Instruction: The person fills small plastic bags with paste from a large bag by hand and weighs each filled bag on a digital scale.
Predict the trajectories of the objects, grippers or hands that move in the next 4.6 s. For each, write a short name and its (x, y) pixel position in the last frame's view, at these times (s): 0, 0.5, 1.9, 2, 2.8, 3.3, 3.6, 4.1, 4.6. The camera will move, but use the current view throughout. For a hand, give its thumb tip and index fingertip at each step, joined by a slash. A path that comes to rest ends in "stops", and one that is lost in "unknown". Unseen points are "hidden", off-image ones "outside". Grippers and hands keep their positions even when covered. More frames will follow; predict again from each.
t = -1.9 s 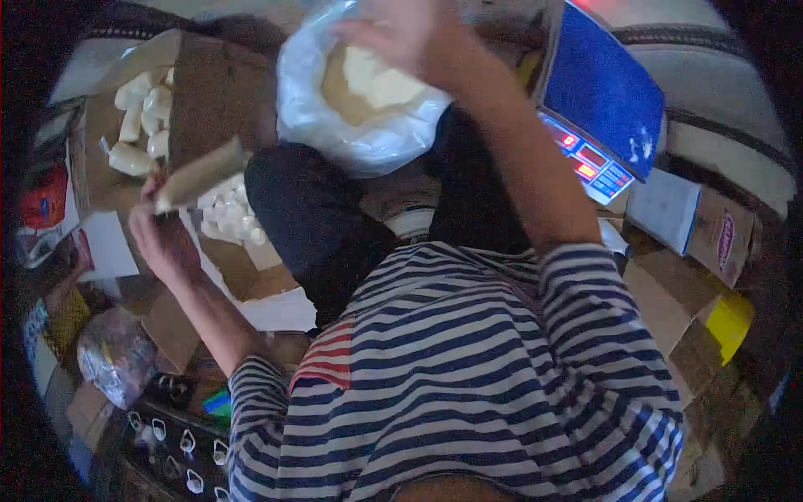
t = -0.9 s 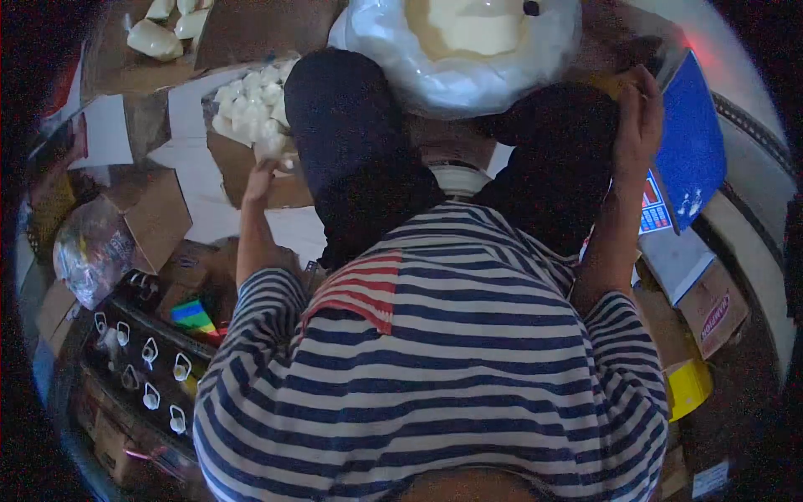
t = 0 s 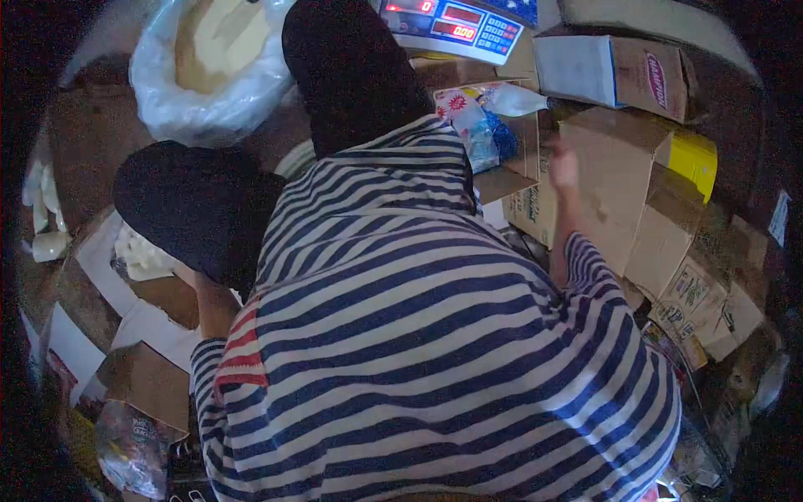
narrow clear plastic bag: hidden hidden (509, 100) (516, 89) outside outside outside outside outside
left hand: (197, 234)/(194, 234) (184, 242)/(181, 240) (200, 13)/outside (259, 4)/outside unknown
right hand: (553, 149)/(551, 142) (441, 143)/(446, 133) (541, 94)/(537, 68) (547, 61)/(541, 27) unknown

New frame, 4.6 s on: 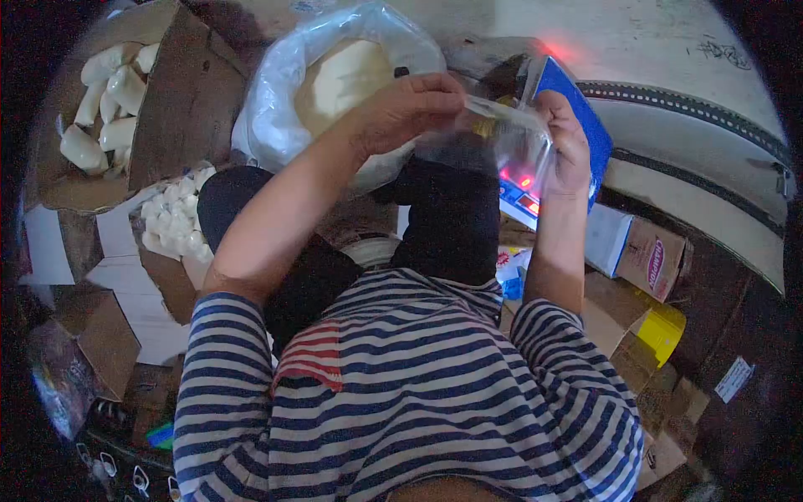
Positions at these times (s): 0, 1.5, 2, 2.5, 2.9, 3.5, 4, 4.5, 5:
narrow clear plastic bag: (512, 128) (354, 51) (360, 52) (319, 34) (276, 3) (268, 21) (298, 57) (321, 76) (326, 81)
cut plastic bottle scoop with black cap: (373, 78) (373, 78) (373, 78) (373, 78) (341, 86) (347, 81) (349, 72) (370, 76) (376, 73)
left hand: (455, 100)/(465, 100) (358, 38)/(355, 24) (354, 47)/(352, 31) (296, 31)/(307, 19) (249, 18)/(261, 2) (248, 32)/(263, 13) (283, 55)/(298, 42) (322, 71)/(339, 47) (328, 83)/(348, 48)
right hand: (549, 138)/(538, 95) (370, 41)/(368, 35) (368, 49)/(379, 47) (347, 47)/(352, 33) (354, 101)/(362, 101) (336, 84)/(344, 81) (346, 100)/(369, 86) (392, 97)/(406, 67) (399, 91)/(406, 61)

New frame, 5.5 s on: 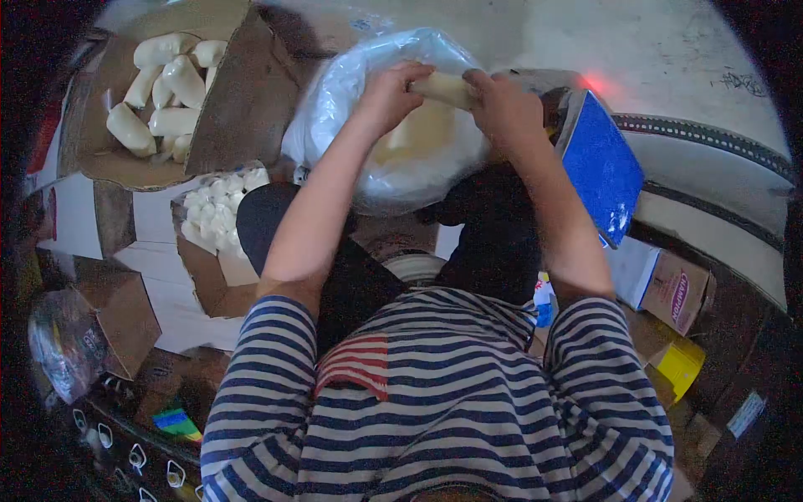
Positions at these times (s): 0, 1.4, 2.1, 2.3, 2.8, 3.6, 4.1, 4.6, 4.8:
narrow clear plastic bag: (412, 100) (389, 70) (378, 57) (381, 63) (387, 89) (404, 84) (390, 83) (387, 73) (385, 77)
cut plastic bottle scoop with black cap: (457, 90) (421, 118) (420, 84) (421, 87) (439, 81) (466, 60) (423, 106) (419, 101) (430, 88)
left hand: (416, 98)/(432, 70) (382, 70)/(388, 46) (363, 70)/(374, 46) (366, 72)/(377, 47) (385, 84)/(389, 58) (405, 88)/(412, 62) (381, 84)/(387, 64) (380, 80)/(385, 56) (380, 82)/(383, 57)
right hand: (475, 98)/(472, 79) (404, 102)/(419, 84) (405, 72)/(417, 60) (412, 82)/(428, 67) (457, 96)/(465, 72) (442, 65)/(440, 55) (408, 86)/(419, 68) (413, 91)/(431, 74) (440, 100)/(451, 84)

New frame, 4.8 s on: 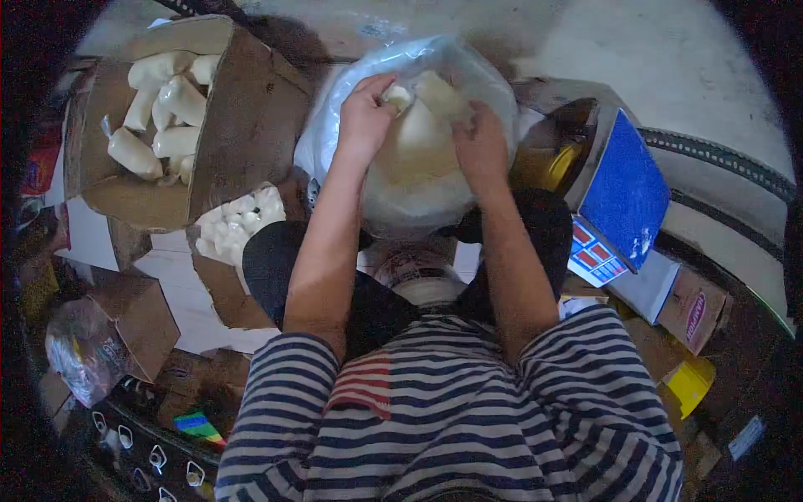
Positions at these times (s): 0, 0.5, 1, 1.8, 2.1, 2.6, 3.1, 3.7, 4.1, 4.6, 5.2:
narrow clear plastic bag: (397, 99) (403, 101) (408, 100) (416, 118) (426, 128) (499, 146) (678, 192) (646, 201) (638, 199) stops
cut plastic bottle scoop with black cap: (448, 103) (485, 88) (486, 128) (420, 157) (420, 157) (420, 157) (420, 157) (420, 157) (420, 157) (420, 157) (401, 147)
left hand: (391, 105)/(393, 76) (399, 108)/(401, 79) (402, 111)/(405, 84) (412, 109)/(398, 105) (423, 115)/(409, 111) (395, 104)/(387, 97) (418, 130)/(407, 100) (424, 130)/(416, 102) (420, 131)/(415, 104) (436, 125)/(417, 96) (386, 87)/(382, 74)
right hand: (458, 125)/(471, 105) (478, 99)/(465, 75) (485, 142)/(489, 113) (438, 129)/(438, 125) (450, 141)/(449, 139) (561, 161)/(562, 147) (723, 224)/(723, 219) (671, 251)/(669, 253) (652, 251)/(653, 252) (628, 189)/(648, 168) (410, 147)/(410, 138)

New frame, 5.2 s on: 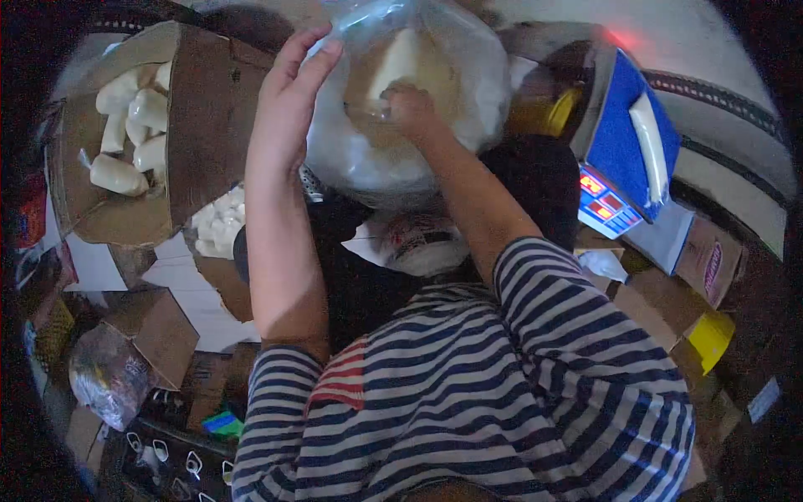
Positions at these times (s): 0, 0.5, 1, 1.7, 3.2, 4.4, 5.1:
cut plastic bottle scoop with black cap: (383, 110) (393, 76) (431, 103) (402, 105) (676, 236) (679, 230) (691, 227)
right hand: (392, 110)/(391, 100) (390, 88)/(398, 68) (420, 88)/(440, 79) (391, 122)/(414, 109) (671, 255)/(684, 249) (684, 238)/(691, 223) (694, 234)/(697, 217)

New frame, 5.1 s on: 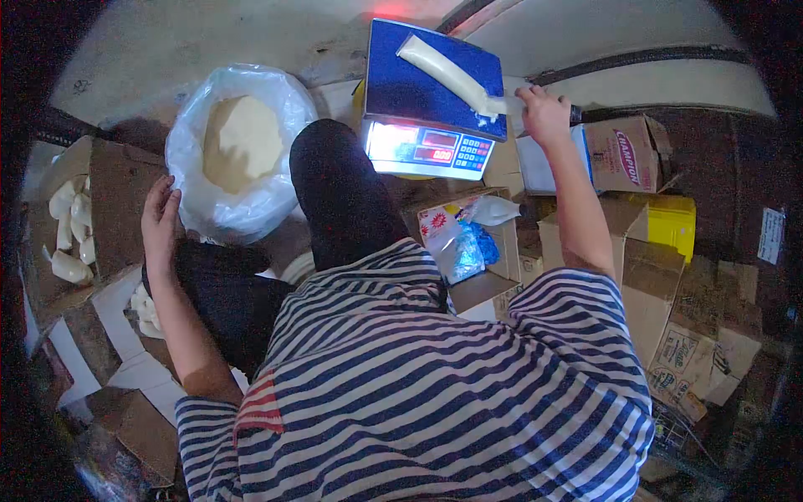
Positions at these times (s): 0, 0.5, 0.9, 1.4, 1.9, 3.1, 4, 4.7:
cut plastic bottle scoop with black cap: (527, 108) (517, 92) (520, 110) (510, 118) (524, 102) (519, 105) (243, 158) (243, 158)
right hand: (530, 110)/(523, 93) (520, 93)/(508, 79) (527, 116)/(527, 99) (524, 128)/(527, 113) (519, 101)/(514, 84) (526, 120)/(534, 103) (346, 70)/(356, 50) (498, 78)/(502, 79)

